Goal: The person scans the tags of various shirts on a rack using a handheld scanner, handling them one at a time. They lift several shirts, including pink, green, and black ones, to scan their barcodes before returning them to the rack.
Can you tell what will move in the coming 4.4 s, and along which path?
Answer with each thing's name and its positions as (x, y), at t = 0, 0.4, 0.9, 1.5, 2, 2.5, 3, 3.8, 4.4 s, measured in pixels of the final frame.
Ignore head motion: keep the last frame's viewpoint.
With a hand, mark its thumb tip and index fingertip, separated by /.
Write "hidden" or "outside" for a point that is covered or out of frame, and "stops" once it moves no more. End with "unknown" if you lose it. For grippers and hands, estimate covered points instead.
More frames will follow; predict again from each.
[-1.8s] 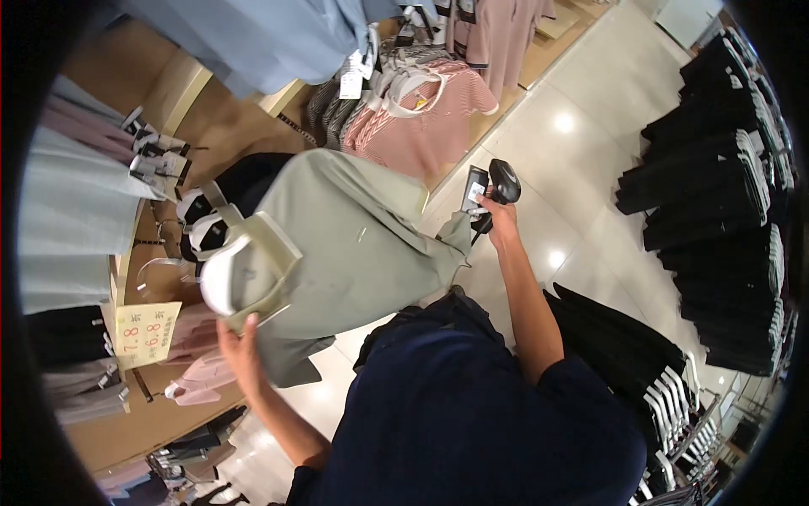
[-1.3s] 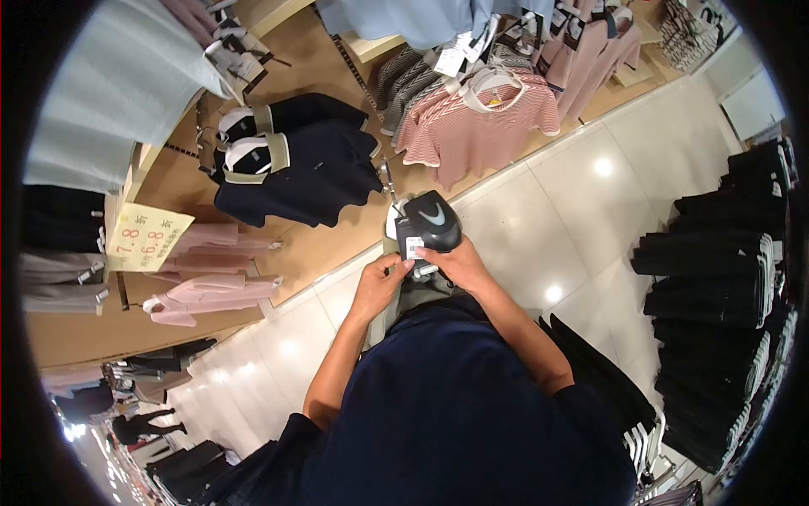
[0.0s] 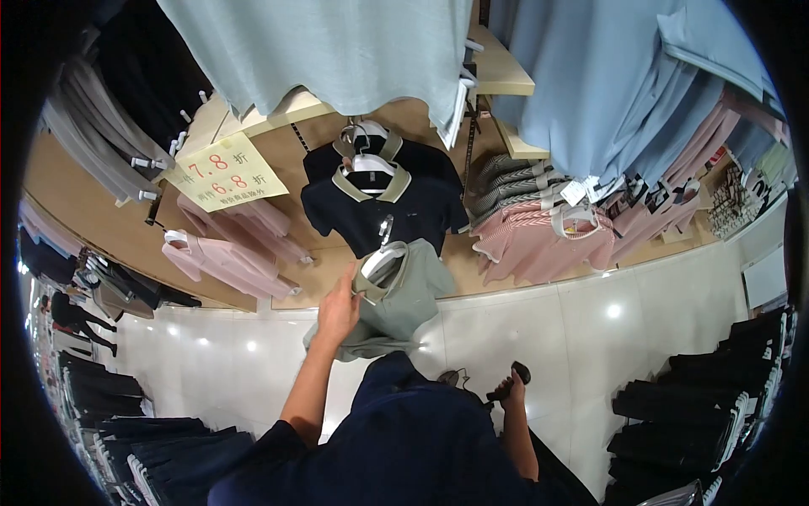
black handheld barcode scanner: (518, 374) (513, 399) (469, 393) (457, 358) (445, 324) (462, 349) (480, 365) (496, 352) (520, 350)
sage green polo shirt on hanger: (392, 301) (354, 235) (366, 221) (379, 236) stops
navy polo shirt with olive collar: (383, 209) (383, 209) (383, 209) (402, 189) (366, 188) (344, 188) (309, 342) (369, 308) (394, 232)
left hand: (361, 295)/(355, 268) (338, 214)/(327, 201) (333, 204)/(330, 196) (345, 180)/(339, 172) (326, 186)/(319, 180) (336, 193)/(332, 180) (284, 341)/(277, 341) (294, 359)/(294, 353) (248, 337)/(250, 310)
right hand: (515, 369)/(510, 379) (506, 392)/(504, 399) (454, 393)/(457, 397) (442, 363)/(442, 371) (432, 335)/(441, 336) (450, 362)/(459, 360) (469, 383)/(477, 372) (480, 359)/(480, 364) (523, 346)/(506, 343)

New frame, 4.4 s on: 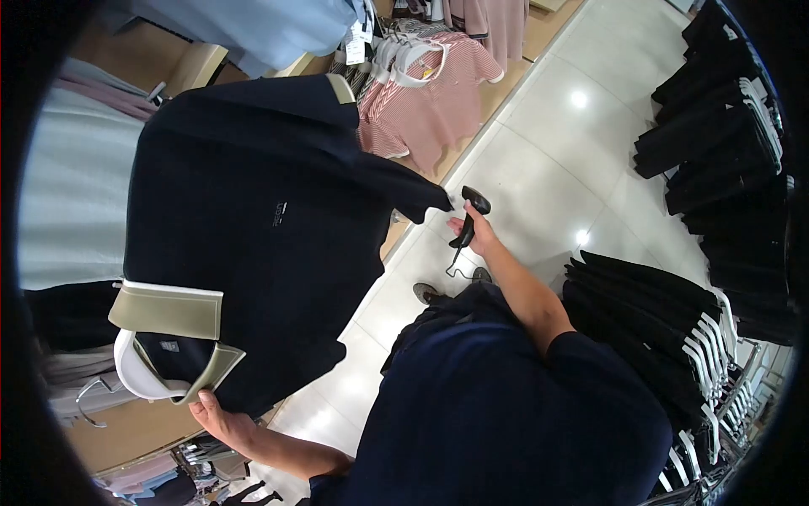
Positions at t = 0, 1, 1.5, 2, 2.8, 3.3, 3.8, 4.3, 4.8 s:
black handheld barcode scanner: (474, 205) (368, 236) (380, 263) (348, 207) (267, 143) (252, 157) (252, 161) (251, 165) (251, 171)
sage green polo shirt on hanger: (281, 237) (281, 237) (281, 237) (281, 237) (263, 241) (267, 241) (288, 230) stops
navy polo shirt with olive collar: (253, 234) (392, 255) (352, 283) (332, 298) (323, 150) (274, 154) hidden hidden hidden
navy polo shirt with olive collar: (260, 173) (260, 173) (260, 173) (260, 173) (260, 173) (260, 173) (260, 173) (260, 173) (242, 230)
left hand: (198, 393)/(195, 376) (369, 285)/(369, 284) (338, 284)/(331, 271) (332, 301)/(322, 277) (223, 243)/(220, 244) (233, 220)/(235, 201) (263, 194)/(263, 188) (238, 216)/(229, 211) (195, 216)/(178, 212)
right hand: (469, 200)/(461, 210) (362, 265)/(363, 239) (377, 294)/(384, 287) (343, 244)/(339, 220) (272, 164)/(269, 138) (257, 165)/(257, 154) (311, 138)/(313, 128) (280, 150)/(276, 137) (256, 193)/(254, 181)

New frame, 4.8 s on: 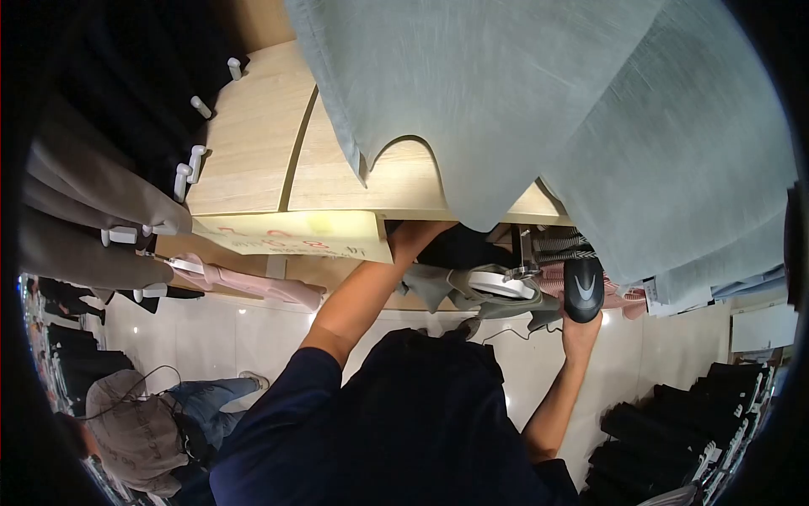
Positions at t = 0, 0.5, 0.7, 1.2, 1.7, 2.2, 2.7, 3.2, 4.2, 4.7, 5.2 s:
black handheld barcode scanner: (583, 288) (595, 340) (594, 346) (594, 392) (544, 446) (561, 447) (588, 440) (636, 429) (640, 414) (570, 386) (531, 386)
navy polo shirt with olive collar: (455, 248) (405, 240) (364, 296) (382, 394) (499, 419) (567, 406) (587, 406) (566, 429) (557, 399) (553, 371) (491, 348)
left hand: (471, 200)/(465, 165) (384, 240)/(374, 228) (354, 288)/(343, 284) (376, 390)/(360, 382) (486, 449)/(474, 436) (556, 451)/(551, 432) (578, 458)/(576, 436) (575, 459)/(572, 451) (515, 444)/(506, 433) outside/(410, 476) outside/(310, 482)
right hand: (561, 304)/(570, 293) (574, 343)/(577, 344) (571, 349)/(572, 351) (575, 400)/(577, 402) (534, 463)/(537, 450) (551, 462)/(554, 451) (576, 450)/(580, 443) (625, 436)/(648, 421) (630, 415)/(629, 409) (565, 387)/(558, 385) (527, 387)/(512, 387)

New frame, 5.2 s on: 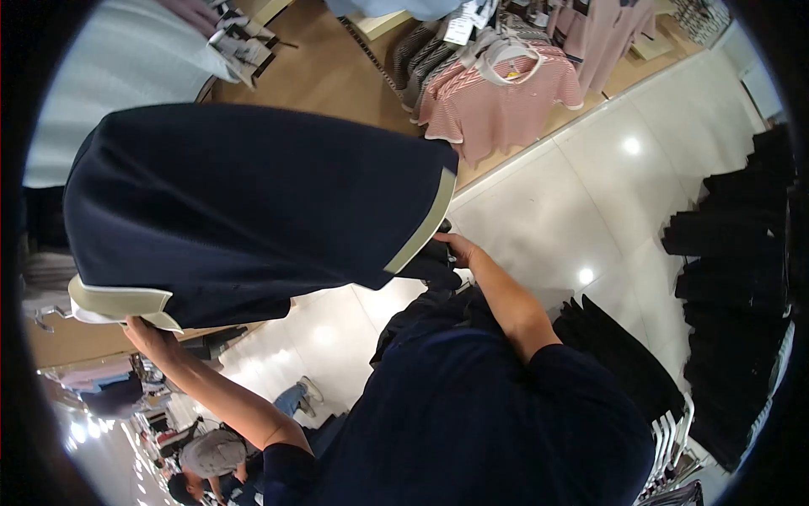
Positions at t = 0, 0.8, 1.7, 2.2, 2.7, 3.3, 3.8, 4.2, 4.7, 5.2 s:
black handheld barcode scanner: (442, 229) (440, 229) (429, 246) (423, 255) (321, 295) (300, 349) (315, 314) (359, 241) (408, 223) (424, 234)
navy polo shirt with olive collar: (259, 209) (367, 275) (228, 243) (228, 276) (323, 293) (305, 275) (304, 256) (307, 274) (269, 296) (249, 249)
left hand: (127, 306)/(132, 297) (307, 314)/(301, 314) (141, 344)/(131, 332) (150, 339)/(146, 329) (265, 317)/(273, 313) (259, 307)/(260, 292) (269, 290)/(262, 272) (281, 309)/(272, 289) (223, 305)/(215, 311) (216, 223)/(206, 221)
right hand: (430, 231)/(422, 241) (433, 248)/(434, 247) (420, 243)/(414, 247) (405, 261)/(412, 257) (304, 309)/(309, 295) (300, 362)/(294, 343) (313, 337)/(319, 323) (350, 270)/(356, 262) (399, 248)/(405, 243) (409, 257)/(422, 251)

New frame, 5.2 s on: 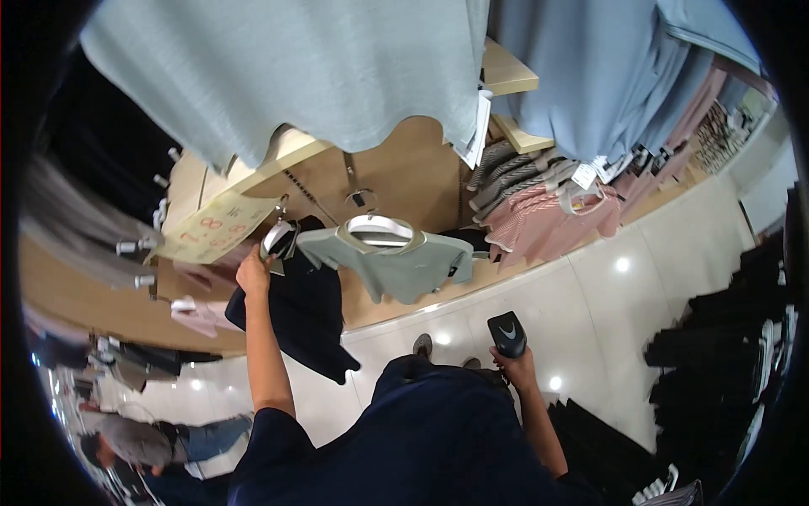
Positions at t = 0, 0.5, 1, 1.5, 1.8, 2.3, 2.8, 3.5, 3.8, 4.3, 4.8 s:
black handheld barcode scanner: (507, 335) (469, 337) (460, 333) (471, 336) (495, 336) (599, 348) (616, 357) (630, 346) (642, 316) (656, 305) (679, 263)
navy polo shirt with olive collar: (301, 297) (349, 212) (385, 198) (404, 197) (423, 196) stops
left hand: (274, 256)/(260, 248) (338, 192)/(335, 172) (342, 176)/(335, 162) (340, 190)/(329, 172) (284, 248)/(281, 248) (437, 387)/(440, 385) (478, 334)/(474, 339) (520, 264)/(518, 267) (554, 196)/(551, 193) (586, 215)/(586, 208) (593, 198)/(584, 200)
right hand: (491, 353)/(499, 349) (451, 347)/(466, 339) (441, 342)/(458, 335) (452, 346)/(467, 341) (481, 347)/(492, 343) (589, 361)/(591, 363) (608, 361)/(606, 366) (622, 347)/(621, 355) (634, 316)/(633, 324) (651, 307)/(651, 313) (675, 269)/(675, 274)

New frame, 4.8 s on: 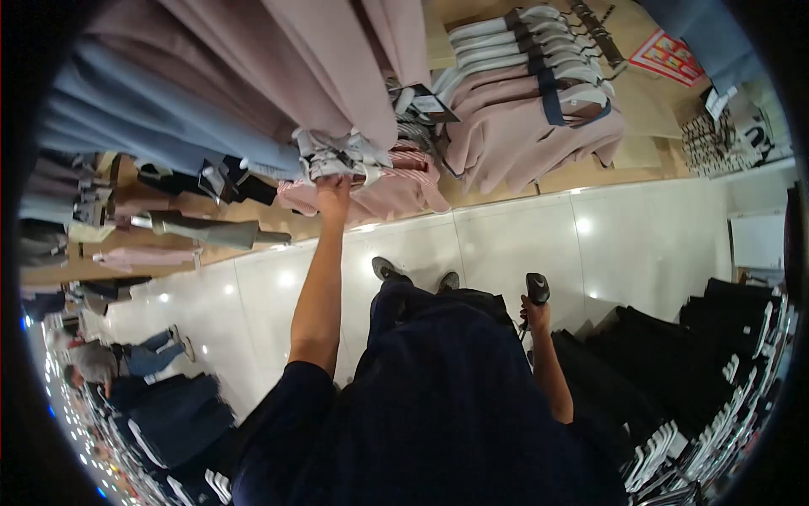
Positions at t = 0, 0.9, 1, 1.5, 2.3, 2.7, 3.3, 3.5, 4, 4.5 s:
black handheld barcode scanner: (537, 290) (382, 247) (368, 250) (382, 244) (395, 230) (401, 213) (378, 185) stops
pink striped T-shirt on hanger: (373, 194) (362, 200) (364, 199) (366, 193) (370, 200) (374, 200) (364, 216) (367, 218) (379, 209) (373, 207)
left hand: (349, 178)/(341, 178) (343, 208)/(343, 203) (344, 210)/(345, 205) (334, 187)/(337, 180) (329, 191)/(326, 186) (326, 191)/(323, 177) (320, 199)/(319, 191) (318, 198)/(315, 184) (318, 180)/(316, 162) (278, 195)/(278, 186)
right hand: (523, 296)/(525, 301) (372, 273)/(385, 274) (358, 271)/(372, 275) (367, 260)/(373, 271) (379, 245)/(387, 255) (385, 228)/(392, 237) (362, 202)/(374, 192) (361, 202)/(374, 188) stops

